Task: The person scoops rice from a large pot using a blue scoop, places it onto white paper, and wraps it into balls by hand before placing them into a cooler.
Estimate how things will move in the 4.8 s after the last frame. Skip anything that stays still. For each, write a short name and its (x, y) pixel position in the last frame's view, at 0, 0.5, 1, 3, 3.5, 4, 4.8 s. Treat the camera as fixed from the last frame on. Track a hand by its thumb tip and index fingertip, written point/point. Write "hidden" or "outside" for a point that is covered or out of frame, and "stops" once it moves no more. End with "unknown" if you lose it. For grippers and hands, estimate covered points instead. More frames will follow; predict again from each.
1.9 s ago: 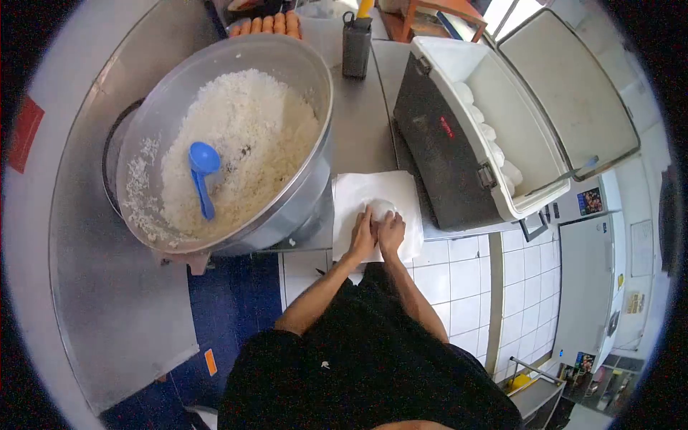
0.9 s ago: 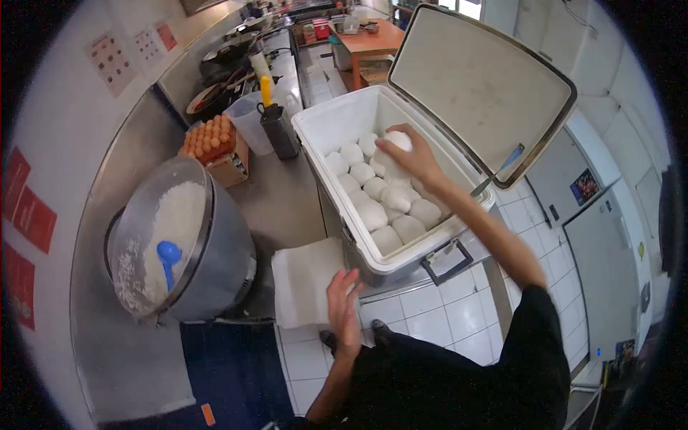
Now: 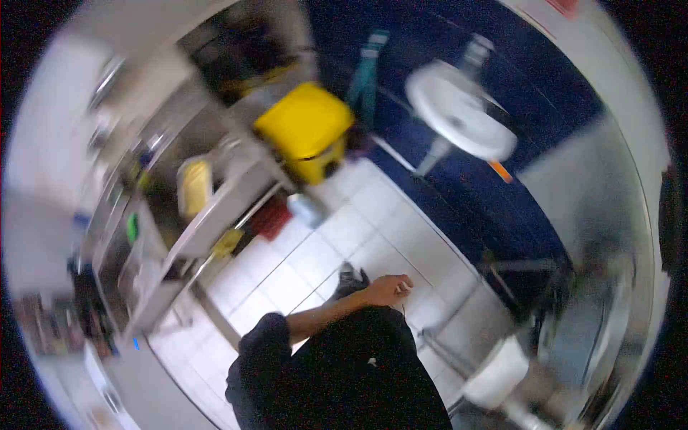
blue plastic scoop: (599, 315) (599, 315) (599, 315) (599, 315) (599, 315) (599, 315) (583, 340)
left hand: (409, 294)/(411, 287) (280, 236)/(279, 229) (204, 232)/(213, 233) (387, 354)/(381, 350) (434, 352)/(421, 348) (619, 350)/(614, 347) (589, 335)/(591, 333)
right hand: (536, 423)/(540, 425) (333, 189)/(333, 182) (250, 174)/(252, 171) outside outside (487, 380)/(482, 380) (503, 385)/(508, 389)

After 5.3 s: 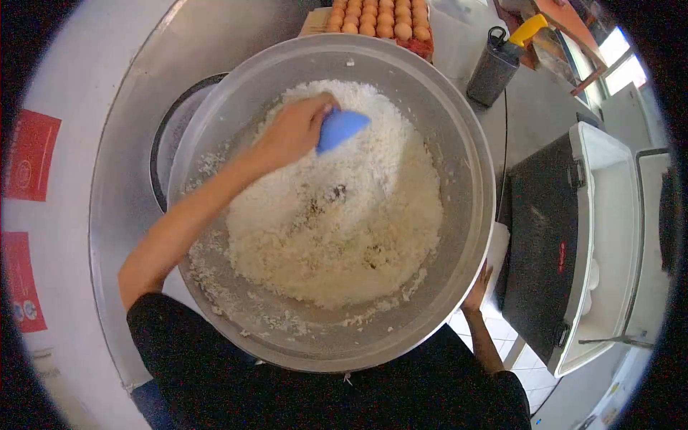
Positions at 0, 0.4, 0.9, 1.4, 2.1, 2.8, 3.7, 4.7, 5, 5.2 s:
blue plastic scoop: (339, 129) (381, 179) (385, 248) (281, 216) (273, 220) (314, 262) (328, 227) (314, 97) (348, 144) (364, 190)
left hand: (328, 109)/(332, 113) (385, 158)/(383, 164) (391, 231)/(392, 237) (286, 194)/(301, 193) (213, 170)/(218, 145) (300, 235)/(282, 226) (322, 199)/(301, 201) (303, 80)/(295, 82) (343, 118)/(342, 118) (363, 168)/(358, 169)

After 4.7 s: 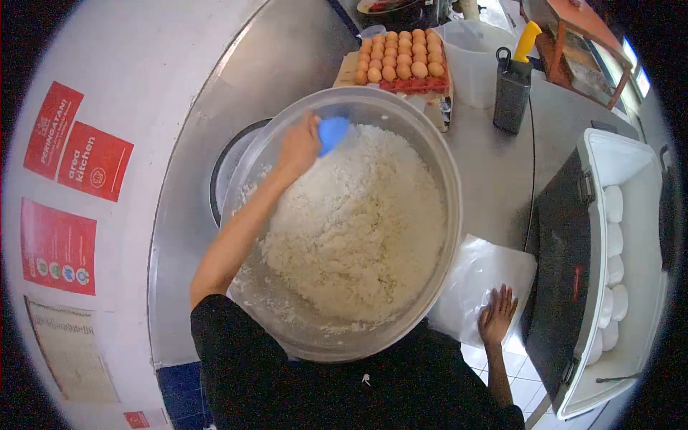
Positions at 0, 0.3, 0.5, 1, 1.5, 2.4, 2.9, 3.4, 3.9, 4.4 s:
blue plastic scoop: (331, 133) (366, 171) (378, 211) (319, 276) (340, 283) (335, 151) (408, 207) (379, 285) (261, 233) (291, 215)
left hand: (322, 120)/(319, 121) (362, 150)/(364, 150) (378, 192)/(376, 194) (316, 256)/(312, 248) (338, 264)/(334, 255) (323, 137)/(324, 143) (408, 188)/(410, 192) (386, 269)/(389, 279) (263, 229)/(257, 214) (295, 205)/(285, 186)

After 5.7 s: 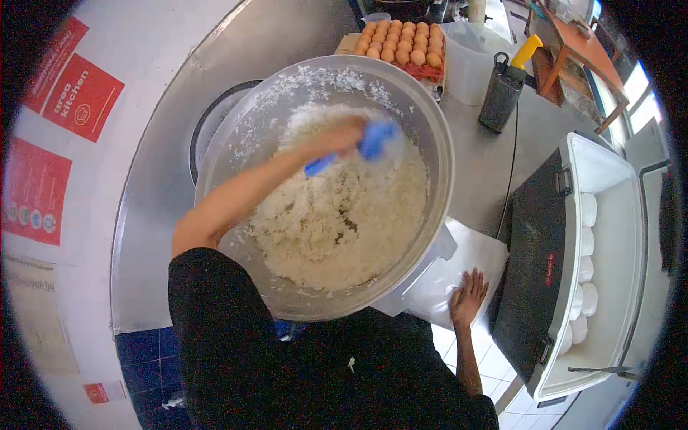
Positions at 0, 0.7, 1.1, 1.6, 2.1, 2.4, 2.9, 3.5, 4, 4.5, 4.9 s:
blue plastic scoop: (369, 143) (374, 211) (399, 213) (350, 213) (434, 286) (423, 275) (441, 274) (448, 273) (339, 189) stops
left hand: (371, 125)/(373, 131) (358, 191)/(371, 198) (394, 187)/(392, 191) (333, 255)/(338, 271) (448, 302)/(460, 316) (443, 295)/(438, 282) (463, 297)/(462, 273) (461, 315)/(460, 296) (400, 363)/(383, 345) (439, 294)/(437, 291) (447, 285)/(451, 277)
right hand: (459, 289)/(468, 273) (459, 288)/(467, 272) (459, 287)/(467, 271) (461, 291)/(468, 275) (453, 331)/(460, 320) (448, 339)/(457, 325) (442, 328)/(450, 316) (442, 339)/(445, 325) (448, 334)/(453, 327) (471, 314)/(472, 314) (476, 300)/(482, 297)

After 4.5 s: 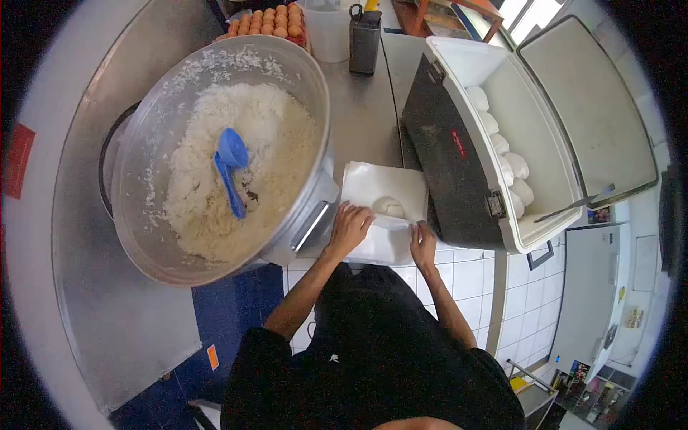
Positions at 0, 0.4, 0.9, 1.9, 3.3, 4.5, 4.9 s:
white wrapping paper for a rice ball: (385, 201) (390, 212) (388, 216) (392, 210) (389, 219) (376, 215) (378, 198)
left hand: (372, 219)/(369, 218) (375, 210)/(376, 202) (384, 224)/(386, 220) (410, 219)/(401, 193) (370, 217)/(370, 200) (369, 218)/(367, 212) (369, 196)/(375, 182)
right hand: (413, 226)/(414, 227) (411, 213)/(415, 208) (404, 232)/(398, 235) (402, 200)/(405, 193) (400, 228)/(411, 213) (384, 214)/(388, 211) (396, 193)/(393, 187)

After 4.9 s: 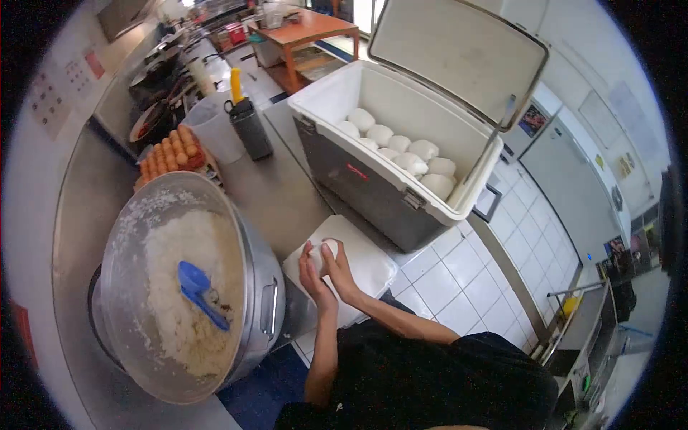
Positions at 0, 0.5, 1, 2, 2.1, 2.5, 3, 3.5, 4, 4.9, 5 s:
blue plastic scoop: (196, 285) (196, 285) (196, 285) (211, 271) (194, 255) (206, 231) (221, 297) (239, 294) (208, 280) (337, 262) (349, 275)
white wrapping paper for a rice ball: (323, 256) (415, 222) (373, 146) hidden hidden hidden hidden hidden hidden (380, 163) (380, 163)
left hand: (308, 261)/(309, 246) (400, 237)/(392, 236) (412, 259)/(412, 250) (195, 271)/(192, 261) (182, 250)/(183, 244) (195, 212)/(199, 217) (198, 283)/(209, 286) (223, 276)/(231, 286) (187, 274)/(199, 279) (335, 265)/(350, 261) (343, 274)/(355, 272)
right hand: (327, 245)/(325, 241) (428, 197)/(394, 198) (364, 150)/(368, 144) (358, 247)/(357, 244) (347, 273)/(342, 264) (352, 279)/(342, 263) (351, 285)/(341, 270) (353, 284)/(342, 268) (353, 286)/(343, 270) (386, 284)/(380, 276) (397, 281)/(391, 274)

